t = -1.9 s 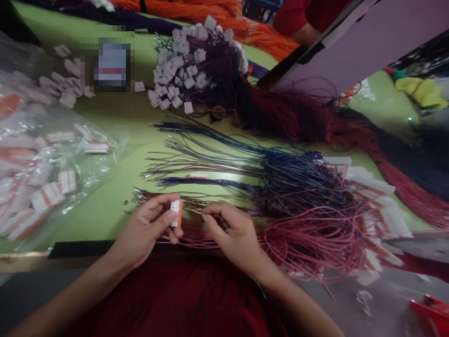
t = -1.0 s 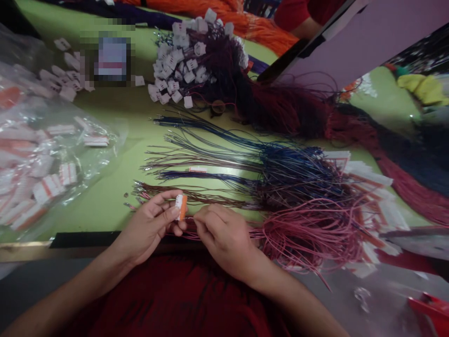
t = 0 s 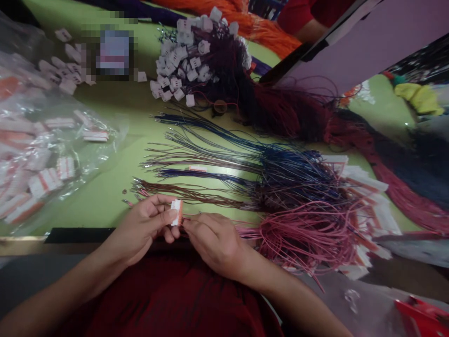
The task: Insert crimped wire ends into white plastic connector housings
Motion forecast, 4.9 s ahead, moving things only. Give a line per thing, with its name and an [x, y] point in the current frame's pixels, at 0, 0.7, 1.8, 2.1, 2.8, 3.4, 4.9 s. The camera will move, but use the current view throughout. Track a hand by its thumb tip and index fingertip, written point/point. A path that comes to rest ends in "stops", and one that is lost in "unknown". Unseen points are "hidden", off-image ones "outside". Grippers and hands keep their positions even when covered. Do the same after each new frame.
white and orange connector housing: [176, 213] [182, 218] [182, 201] [181, 200] [185, 205] [185, 204] [189, 197]
pink crimped wire: [242, 231] [213, 238] [199, 230] [198, 229] [200, 237] [204, 233] [205, 225]
left hand: [181, 209]/[176, 203] [185, 213]/[182, 196] [185, 199]/[185, 190] [186, 199]/[186, 189] [186, 204]/[188, 193] [188, 201]/[187, 192] [192, 196]/[189, 187]
right hand: [191, 231]/[184, 233] [185, 245]/[176, 251] [200, 198]/[197, 204] [198, 197]/[196, 206] [197, 199]/[193, 202] [204, 194]/[200, 200] [210, 195]/[205, 201]

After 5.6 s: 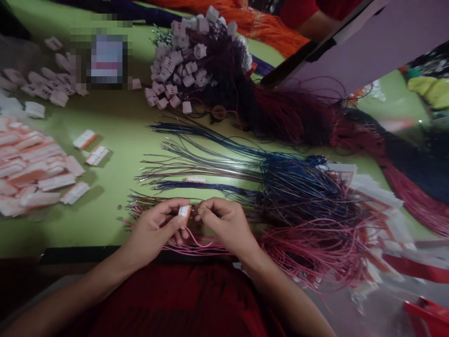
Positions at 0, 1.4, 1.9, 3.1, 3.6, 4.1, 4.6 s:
white and orange connector housing: [184, 215] [185, 207] [194, 207] [183, 202] [182, 193] [183, 193] [185, 196]
pink crimped wire: [202, 245] [208, 242] [212, 243] [199, 235] [200, 222] [196, 224] [199, 227]
brown crimped wire: [196, 207] [205, 216] [209, 215] [207, 216] [199, 206] [196, 209] hidden
dark purple crimped wire: hidden [214, 184] [216, 189] [201, 182] [203, 194] [197, 204] [200, 198]
left hand: [188, 217]/[188, 205] [193, 206]/[189, 199] [202, 207]/[199, 200] [191, 198]/[177, 173] [188, 192]/[188, 183] stops
right hand: [201, 211]/[199, 219] [220, 187]/[215, 184] [221, 196]/[217, 195] [206, 186]/[201, 187] [206, 194]/[203, 197] [206, 207]/[201, 215] [209, 200]/[202, 203]

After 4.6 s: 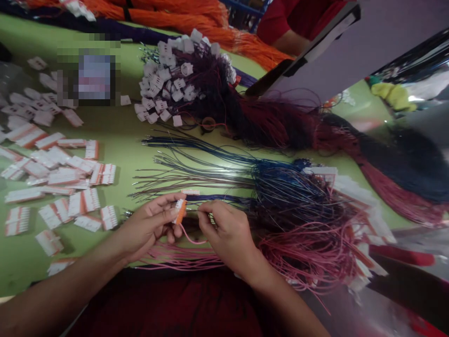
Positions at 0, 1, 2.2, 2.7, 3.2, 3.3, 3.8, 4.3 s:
pink crimped wire: [196, 242] [195, 245] [196, 248] [193, 252] [195, 233] stops
gray crimped wire: hidden hidden hidden hidden hidden hidden [224, 175] [213, 178]
right hand: [204, 213]/[197, 217] [198, 212]/[190, 214] [197, 215]/[190, 217] [191, 216]/[186, 218] [216, 181]/[210, 186] [228, 169]/[223, 172] [229, 168]/[226, 170] [218, 180]/[212, 184]

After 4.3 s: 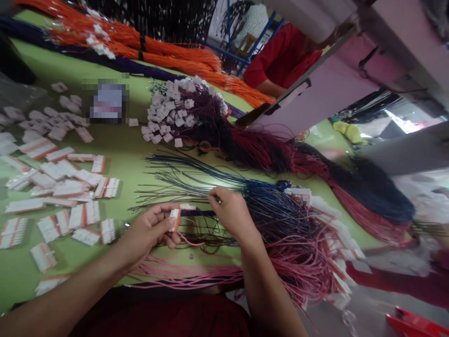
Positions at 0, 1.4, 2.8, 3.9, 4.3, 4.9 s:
pink crimped wire: [194, 244] [189, 251] [190, 255] [191, 248] [190, 249] [188, 254]
gray crimped wire: [209, 195] [195, 210] [192, 210] [195, 221] [195, 222] [201, 215]
right hand: [213, 197]/[208, 200] [193, 221]/[190, 229] [186, 222]/[183, 231] [198, 224]/[192, 226] [197, 225]/[192, 232] [195, 227]/[193, 236]

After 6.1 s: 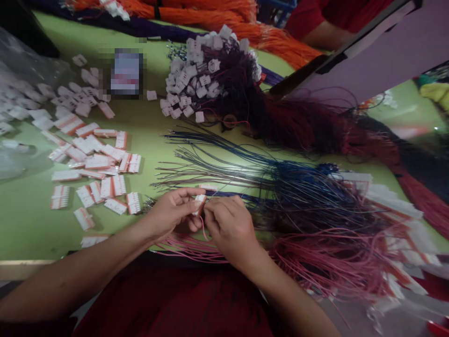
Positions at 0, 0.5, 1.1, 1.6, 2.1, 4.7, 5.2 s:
pink crimped wire: [206, 236] [206, 239] [210, 239] [209, 242] [214, 243] hidden hidden
gray crimped wire: [218, 191] [219, 194] [217, 199] [217, 198] [226, 197] hidden hidden
left hand: [205, 200]/[204, 194] [207, 203]/[205, 196] [207, 203]/[206, 197] [206, 204]/[205, 194] [207, 206]/[206, 196] [201, 288]/[214, 282] unknown
right hand: [207, 208]/[204, 219] [209, 212]/[204, 219] [212, 213]/[206, 221] [210, 211]/[205, 215] [214, 214]/[210, 220] [401, 254]/[419, 249] unknown

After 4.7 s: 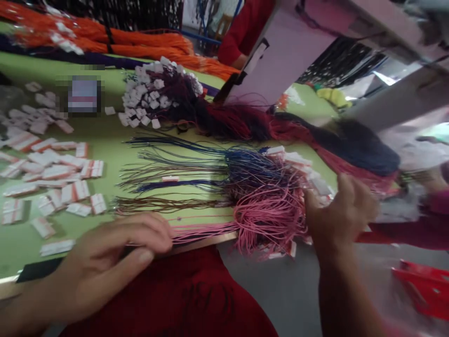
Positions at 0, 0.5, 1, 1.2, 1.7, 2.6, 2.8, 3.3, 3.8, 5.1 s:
white and orange connector housing: [57, 247] [57, 247] [57, 247] [57, 247] [95, 239] [155, 226] [153, 223] [159, 219] [163, 220] [159, 210]
white and orange connector housing: [43, 227] [43, 227] [43, 227] [43, 227] hidden hidden [140, 245] [143, 245] [147, 244] [142, 233]
pink crimped wire: hidden hidden hidden hidden [154, 224] [176, 214] [177, 216] [173, 226] [172, 229] [180, 221]

